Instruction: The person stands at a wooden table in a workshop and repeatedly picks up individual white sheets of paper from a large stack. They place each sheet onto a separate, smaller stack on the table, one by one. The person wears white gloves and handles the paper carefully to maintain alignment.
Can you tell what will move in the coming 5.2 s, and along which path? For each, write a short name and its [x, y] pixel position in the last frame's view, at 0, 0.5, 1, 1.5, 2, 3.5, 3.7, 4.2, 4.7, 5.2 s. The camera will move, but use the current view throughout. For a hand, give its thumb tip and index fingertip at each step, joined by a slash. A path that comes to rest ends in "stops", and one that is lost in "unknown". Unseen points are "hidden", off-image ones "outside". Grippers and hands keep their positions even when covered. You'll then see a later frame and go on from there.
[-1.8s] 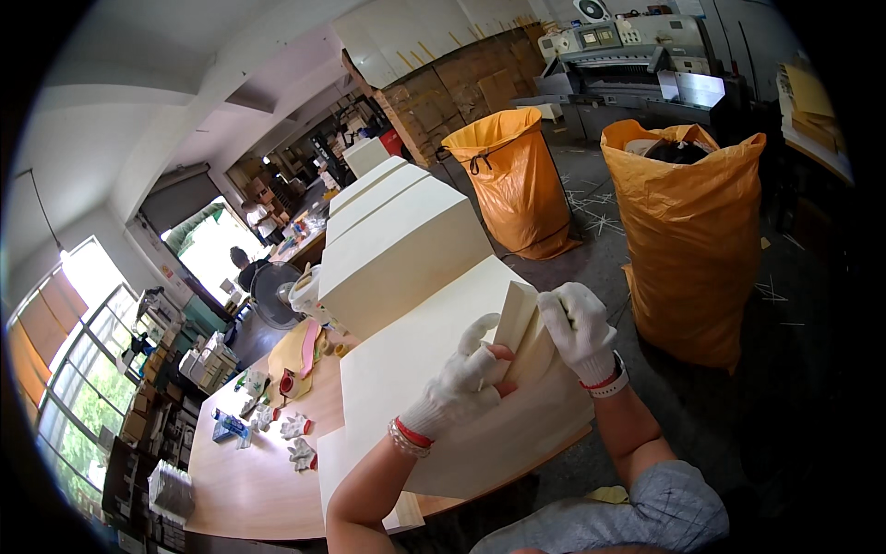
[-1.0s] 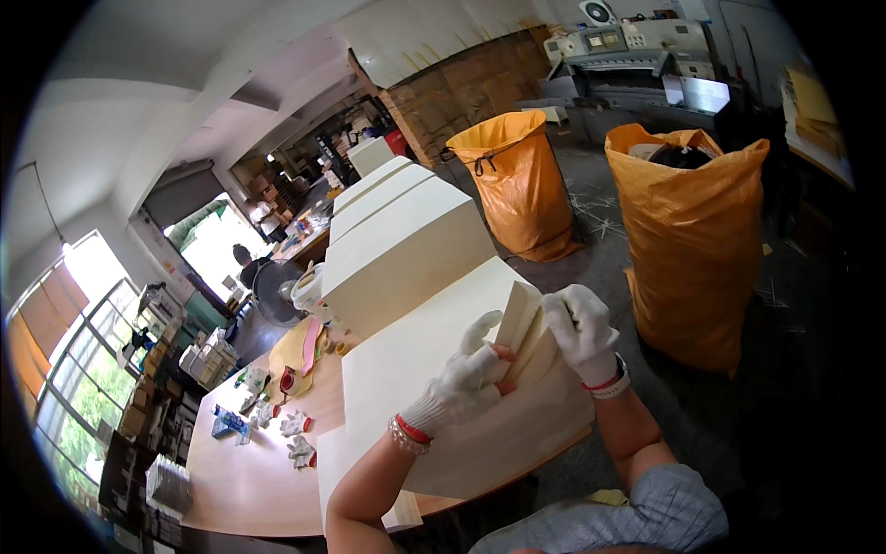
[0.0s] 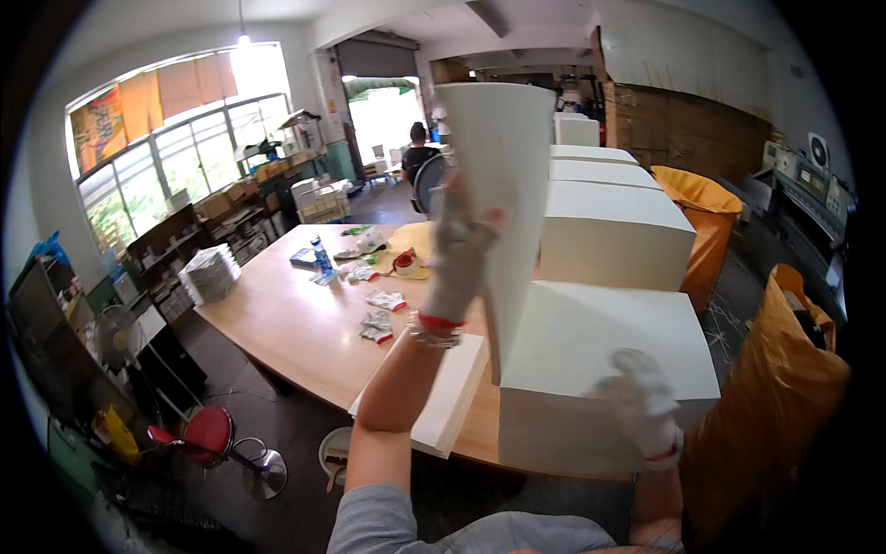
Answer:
bundle of white paper sheets: [501, 215] [419, 286] [354, 280] [429, 347] [435, 385] [450, 357] stops
bundle of white paper sheets: [602, 337] [602, 337] [602, 337] [602, 337] [602, 337] [602, 337] [627, 329] stops
left hand: [506, 216]/[477, 170] [367, 273]/[351, 260] [402, 343]/[378, 325] [425, 385]/[418, 362] [373, 425]/[375, 412] [607, 394]/[627, 377] [648, 392]/[650, 383] [646, 390]/[652, 379] [643, 395]/[668, 366] [647, 388]/[679, 366]
right hand: [620, 387]/[625, 370] [506, 404]/[513, 378] [422, 408]/[446, 369] [449, 412]/[461, 399] [446, 460]/[462, 434] [714, 390]/[716, 389] [710, 356]/[720, 369] [714, 354]/[723, 337] stops

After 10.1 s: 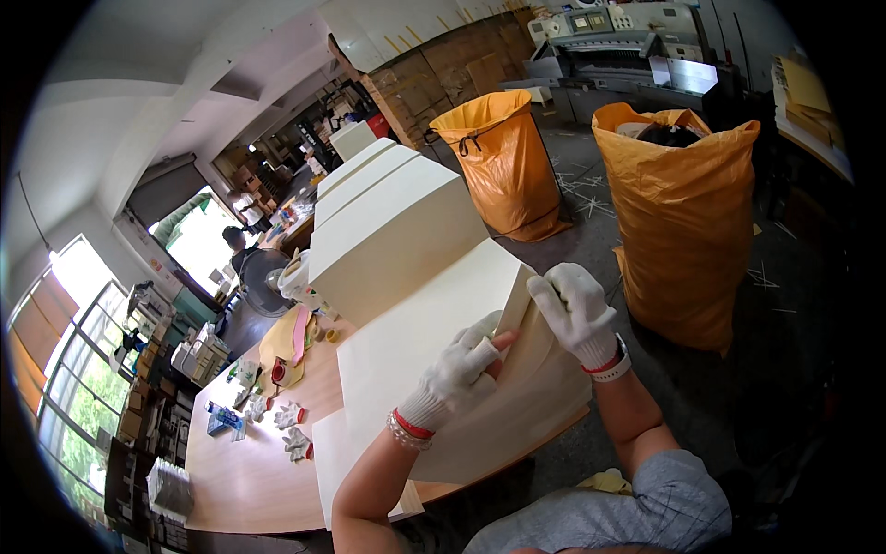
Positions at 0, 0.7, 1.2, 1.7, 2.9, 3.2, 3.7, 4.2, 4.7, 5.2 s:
bundle of white paper sheets: [431, 327] [429, 329] [432, 328] [430, 329] [428, 330] [442, 323] [316, 288] [247, 377] [245, 403] [354, 460]
left hand: [500, 376]/[503, 349] [493, 375]/[505, 344] [502, 377]/[506, 348] [490, 370]/[504, 345] [501, 370]/[504, 348] [508, 368]/[504, 330] [301, 345]/[260, 308] [209, 412]/[193, 404] [286, 451]/[256, 450] [338, 502]/[325, 494]
right hand: [543, 293]/[534, 275] [539, 296]/[535, 276] [540, 295]/[536, 277] [541, 298]/[537, 274] [545, 302]/[542, 285] [525, 364]/[511, 346] [508, 354]/[500, 334] [388, 475]/[376, 459] [369, 492]/[354, 457] [395, 481]/[403, 460]

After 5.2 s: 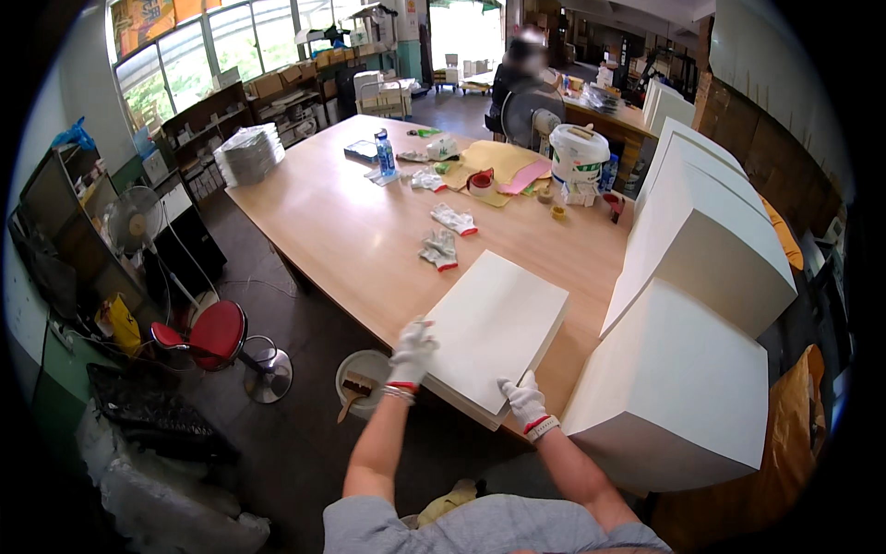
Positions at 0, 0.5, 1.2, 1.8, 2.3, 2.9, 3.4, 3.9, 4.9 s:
bundle of white paper sheets: [692, 371] [692, 371] [692, 371] [692, 371] [700, 349] stops
left hand: [434, 340]/[434, 322] [400, 351]/[406, 346] [399, 347]/[399, 328] [703, 448]/[727, 433] [720, 436]/[727, 433] [711, 443]/[735, 419] [716, 444]/[742, 427] [719, 432]/[744, 425] [723, 440]/[741, 430]
right hand: [499, 381]/[519, 371] [484, 423]/[500, 395] [509, 446]/[518, 427] [745, 462]/[749, 462] [766, 422]/[775, 417] [771, 429]/[786, 420] stops

